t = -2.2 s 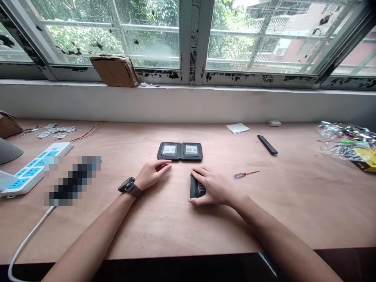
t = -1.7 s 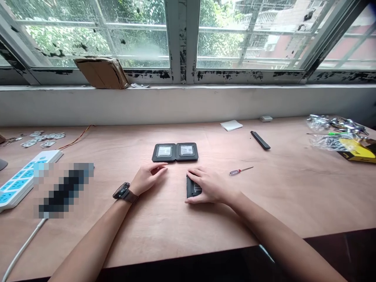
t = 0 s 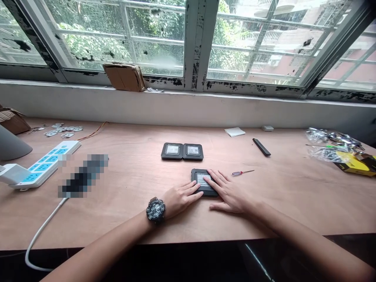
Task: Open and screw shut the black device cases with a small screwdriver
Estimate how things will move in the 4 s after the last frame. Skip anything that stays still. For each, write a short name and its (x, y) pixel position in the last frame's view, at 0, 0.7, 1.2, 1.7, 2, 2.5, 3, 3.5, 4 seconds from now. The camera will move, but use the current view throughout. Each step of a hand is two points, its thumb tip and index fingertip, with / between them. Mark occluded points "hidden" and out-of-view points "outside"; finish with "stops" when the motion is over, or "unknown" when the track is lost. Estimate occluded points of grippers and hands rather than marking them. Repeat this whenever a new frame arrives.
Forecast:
black device case with white label: (204, 183) (194, 184) (198, 182) (202, 185) (202, 185) (202, 185) (202, 186) (205, 187) (205, 187)
small screwdriver with red and clear handle: (242, 172) (247, 171) (248, 171) (240, 172) (239, 156) (213, 166) (212, 170) (204, 165) (200, 168)
left hand: (194, 197)/(203, 194) (189, 182)/(191, 179) (198, 184)/(197, 177) (195, 184)/(197, 170) (196, 189)/(196, 170) (194, 187)/(195, 169) (189, 190)/(193, 170) (189, 186)/(190, 169) (183, 177)/(183, 167)
right hand: (211, 208)/(205, 177) (228, 167)/(220, 170) (229, 169)/(224, 173) (239, 176)/(236, 171) (240, 150)/(238, 146) (218, 159)/(214, 155) (217, 164)/(210, 159) (208, 156)/(208, 156) (204, 159)/(199, 159)

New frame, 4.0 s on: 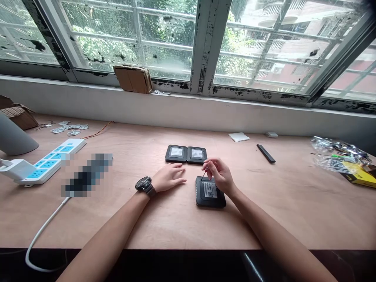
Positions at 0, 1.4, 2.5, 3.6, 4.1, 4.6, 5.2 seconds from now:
black device case with white label: (210, 192) (199, 191) (154, 153) hidden (169, 150) stops
black device case with white label: (176, 154) (176, 154) (176, 154) hidden (191, 152) stops
black device case with green circuit board: (197, 155) (197, 155) (197, 155) (197, 155) (211, 156) (208, 181) (211, 191)
small screwdriver with red and clear handle: (205, 172) (245, 158) hidden hidden hidden hidden (236, 164)
left hand: (187, 181)/(187, 170) (204, 213)/(207, 192) (165, 162)/(163, 147) unknown
right hand: (211, 164)/(205, 163) (239, 159)/(245, 161) (221, 177)/(218, 178) (221, 177)/(217, 177) (230, 164)/(228, 162) (233, 160)/(231, 158) (237, 159)/(234, 158)

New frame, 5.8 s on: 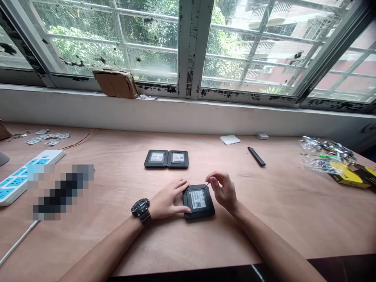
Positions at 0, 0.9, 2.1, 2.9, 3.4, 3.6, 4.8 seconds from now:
black device case with green circuit board: (199, 201) (198, 201) (198, 202) (199, 202) (198, 202) (198, 202) (168, 205)
black case lid with white label: hidden hidden hidden (199, 198) (198, 199) (198, 199) (207, 191)
small screwdriver with red and clear handle: (209, 183) (196, 182) hidden (228, 184) stops
left hand: (190, 213)/(190, 183) (186, 223)/(188, 182) (186, 226)/(188, 181) (195, 223)/(192, 182) (192, 222)/(190, 181) (192, 222)/(190, 181) (160, 230)/(155, 191)
right hand: (213, 180)/(212, 177) (201, 175)/(199, 175) (218, 179)/(215, 179) (197, 200)/(206, 188) (193, 199)/(204, 188) (193, 199)/(205, 188) (217, 192)/(215, 194)

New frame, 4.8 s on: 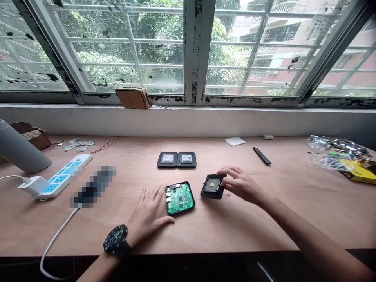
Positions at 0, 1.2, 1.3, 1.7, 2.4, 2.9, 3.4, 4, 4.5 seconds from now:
black device case with green circuit board: (180, 198) (187, 194) (187, 194) (187, 193) (204, 192) (199, 194) (200, 194) (202, 195) (203, 198)
black case lid with white label: (213, 186) (214, 194) (214, 194) (215, 194) (214, 183) (200, 193) (201, 193) (202, 194) (204, 196)
left hand: (174, 219)/(168, 186) (175, 213)/(177, 179) (176, 213)/(178, 179) (175, 210)/(178, 178) (178, 179)/(178, 172) (175, 175)/(177, 172) stops
right hand: (223, 185)/(221, 187) (233, 209)/(227, 179) (233, 211)/(227, 177) (227, 209)/(220, 178) (206, 185)/(200, 167) (194, 210)/(188, 182) (193, 208)/(189, 182) (191, 205)/(191, 184) (192, 203)/(193, 186)

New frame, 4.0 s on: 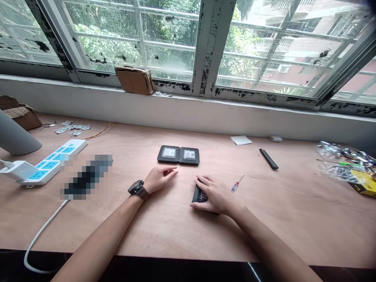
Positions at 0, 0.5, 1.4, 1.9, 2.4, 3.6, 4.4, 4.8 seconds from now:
black device case with green circuit board: (205, 197) (207, 200) (211, 198) (210, 198) (204, 193) (212, 196) stops
small screwdriver with red and clear handle: (237, 184) (237, 184) (237, 184) (237, 184) (235, 184) (223, 179) (207, 176) (206, 177)
left hand: (177, 173)/(178, 168) (176, 173)/(179, 168) (201, 218)/(208, 202) (195, 209)/(212, 207) (194, 207)/(198, 185) (202, 212)/(204, 189) (183, 185)/(184, 179) (183, 183)/(184, 180)
right hand: (193, 206)/(194, 183) (194, 205)/(196, 186) (221, 218)/(222, 186) (219, 224)/(216, 188) (236, 187)/(230, 183) (221, 175)/(220, 174) (211, 166)/(209, 167) (208, 170)/(206, 172)

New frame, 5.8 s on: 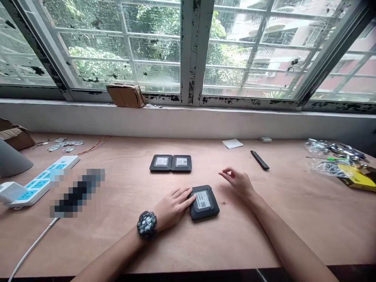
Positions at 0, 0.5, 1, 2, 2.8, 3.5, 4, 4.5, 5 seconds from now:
black device case with white label: (161, 163) (161, 163) (161, 163) (161, 162) (185, 162) stops
black device case with white label: (182, 163) (182, 163) (182, 163) (186, 168) (199, 202) (200, 203) (197, 203) (201, 200) (201, 200)
black device case with green circuit board: (203, 202) (196, 199) (185, 198) (138, 163) (164, 162) stops
small screwdriver with red and clear handle: (229, 173) (226, 177) (222, 181) (225, 181) (220, 182) (221, 179) (221, 177) (212, 183) (209, 181)
left hand: (185, 206)/(196, 198) (187, 219)/(198, 213) (198, 218)/(201, 194) (152, 171)/(156, 161) (179, 171)/(181, 161) (201, 225)/(204, 193) (183, 207)/(187, 184) (186, 213)/(190, 183) (193, 223)/(196, 186)
right hand: (221, 174)/(224, 174) (212, 183)/(212, 184) (214, 184)/(214, 185) (190, 181)/(186, 172) (219, 178)/(214, 172) (214, 171)/(211, 167) (222, 170)/(218, 167) (217, 180)/(213, 179) (212, 179)/(206, 176)

